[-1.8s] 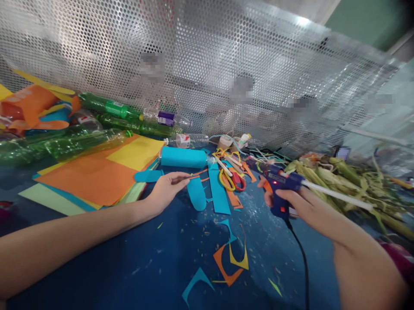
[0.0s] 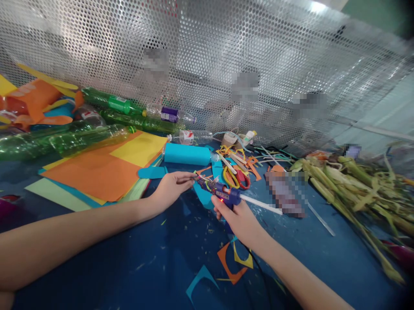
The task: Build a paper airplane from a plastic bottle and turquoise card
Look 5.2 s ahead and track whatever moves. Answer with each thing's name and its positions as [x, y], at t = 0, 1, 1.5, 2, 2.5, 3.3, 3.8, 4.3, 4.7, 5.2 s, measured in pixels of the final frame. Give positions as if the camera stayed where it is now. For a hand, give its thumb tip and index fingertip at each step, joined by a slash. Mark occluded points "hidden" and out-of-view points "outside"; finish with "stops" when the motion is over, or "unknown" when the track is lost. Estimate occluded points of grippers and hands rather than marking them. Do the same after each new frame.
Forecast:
dark blue hot glue gun: [223, 193] [225, 193] [234, 189] [252, 187] [255, 194] [258, 200] stops
turquoise card wing: [204, 196] [205, 196] [205, 194] [203, 194] [203, 196] [206, 203] [212, 220] [209, 221] [208, 225] [204, 222]
left hand: [195, 182]/[198, 176] [196, 182]/[199, 177] [196, 183]/[198, 176] [196, 182]/[198, 177] [197, 182]/[199, 178] [201, 187]/[204, 181] [206, 200]/[210, 196] [207, 200]/[210, 198] [205, 200]/[209, 202] [206, 202]/[211, 204]
right hand: [214, 197]/[217, 210] [216, 197]/[220, 209] [223, 192]/[224, 203] [253, 198]/[255, 191] [272, 207]/[258, 192] [247, 180]/[244, 180] [216, 204]/[213, 195] [216, 202]/[213, 202] [217, 204]/[214, 204] [217, 201]/[213, 202]

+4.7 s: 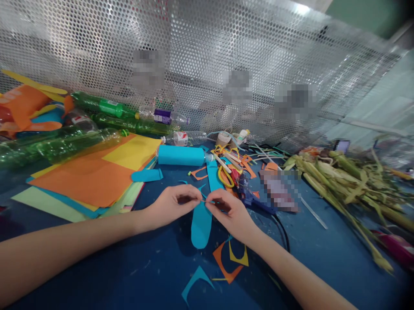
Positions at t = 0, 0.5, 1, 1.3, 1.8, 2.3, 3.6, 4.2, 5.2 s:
turquoise card wing: [201, 226] [197, 223] [197, 226] [198, 225] [198, 220] [199, 219] [210, 205] [207, 224] [218, 222]
left hand: [198, 201]/[202, 203] [199, 202]/[204, 204] [200, 205]/[203, 207] [199, 203]/[203, 204] [196, 198]/[202, 199] [198, 200]/[202, 199] [200, 204]/[202, 194] [202, 204]/[203, 190] [183, 164]/[188, 143]
right hand: [209, 204]/[207, 204] [209, 201]/[206, 202] [207, 206]/[204, 206] [208, 205]/[206, 205] [213, 204]/[205, 199] [211, 203]/[206, 200] [212, 204]/[207, 192] [205, 206]/[205, 201] [211, 203]/[209, 199]

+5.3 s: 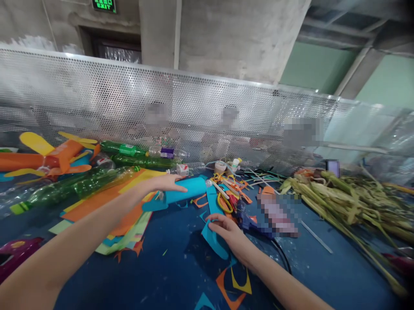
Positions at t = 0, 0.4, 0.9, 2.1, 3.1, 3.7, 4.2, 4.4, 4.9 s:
dark blue hot glue gun: [248, 223] [248, 223] [248, 223] [247, 197] [234, 205] [231, 205] [236, 202] [233, 205] [237, 202]
turquoise card wing: [215, 240] [215, 238] [216, 242] [221, 247] stops
plastic bottle wrapped in turquoise card: [186, 189] [189, 206] [190, 219] [190, 206] stops
left hand: [185, 191]/[186, 178] [189, 208]/[188, 193] [193, 227]/[195, 199] [194, 198]/[187, 192] [195, 201]/[187, 192] stops
right hand: [208, 223]/[207, 222] [212, 220]/[212, 221] [211, 221]/[216, 227] [236, 200]/[232, 206] [225, 204]/[226, 214] [221, 209]/[227, 222] [225, 205]/[230, 218] [224, 208]/[230, 222] [226, 204]/[232, 218]

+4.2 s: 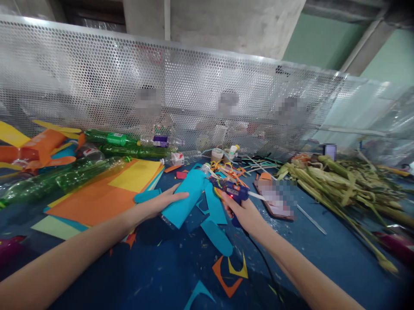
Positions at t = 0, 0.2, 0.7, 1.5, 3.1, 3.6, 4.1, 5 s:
dark blue hot glue gun: [233, 190] [230, 193] [234, 190] [232, 193] [243, 184] [237, 180] [233, 177] [231, 176]
turquoise card wing: [217, 237] [217, 237] [217, 237] [217, 237] [217, 237] [217, 237] [217, 237] [206, 223]
right hand: [222, 194]/[227, 207] [220, 197]/[227, 212] [223, 193]/[229, 207] [221, 196]/[228, 210] [237, 184]/[236, 183] unknown

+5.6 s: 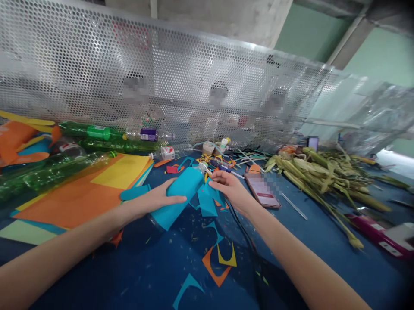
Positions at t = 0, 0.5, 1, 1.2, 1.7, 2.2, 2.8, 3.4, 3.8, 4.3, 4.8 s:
turquoise card wing: [206, 199] [209, 199] [208, 199] [208, 199] [208, 200] [209, 200] [196, 166] [194, 164] [192, 172] [176, 168] [167, 168]
plastic bottle wrapped in turquoise card: [179, 197] [180, 201] [181, 201] [181, 202] [182, 203] [183, 204] [180, 190] [191, 185] [185, 195] [187, 190] [187, 187]
turquoise card wing: [135, 193] [135, 193] [135, 193] [135, 193] [135, 193] [135, 193] [135, 193] [135, 193] [143, 199] [146, 216] [146, 216]
left hand: [187, 197]/[182, 178] [188, 203]/[183, 180] [189, 203]/[183, 181] [190, 203]/[183, 181] [192, 208]/[184, 178] [190, 197]/[183, 180] [183, 192]/[172, 169] [142, 185]/[152, 180] [144, 189]/[147, 187] [156, 172]/[151, 169] [162, 190]/[167, 185]
right hand: [210, 183]/[211, 178] [207, 185]/[211, 181] [206, 186]/[210, 183] [206, 186]/[210, 183] [206, 186]/[211, 183] [207, 183]/[211, 181] [195, 201]/[188, 186] [206, 183]/[203, 180] [200, 191]/[196, 187] [204, 182]/[205, 181] [224, 169]/[215, 172]

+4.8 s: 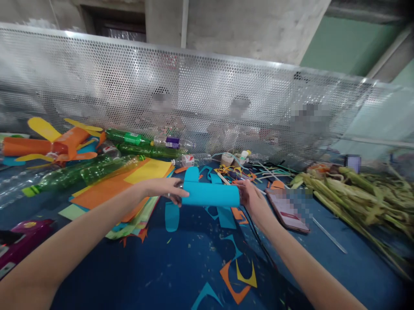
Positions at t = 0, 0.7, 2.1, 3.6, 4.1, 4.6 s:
dark blue hot glue gun: [242, 181] [240, 182] [217, 203] [218, 201] [232, 191] [235, 196]
plastic bottle wrapped in turquoise card: [210, 195] [203, 177] [199, 174] hidden [199, 176] [197, 174]
left hand: [189, 194]/[191, 190] [191, 188]/[191, 191] [186, 179]/[185, 187] unknown
right hand: [247, 181]/[236, 183] [236, 186]/[240, 190] [209, 210]/[209, 214] [211, 207]/[210, 203] [223, 196]/[223, 199] [236, 203]/[238, 194]

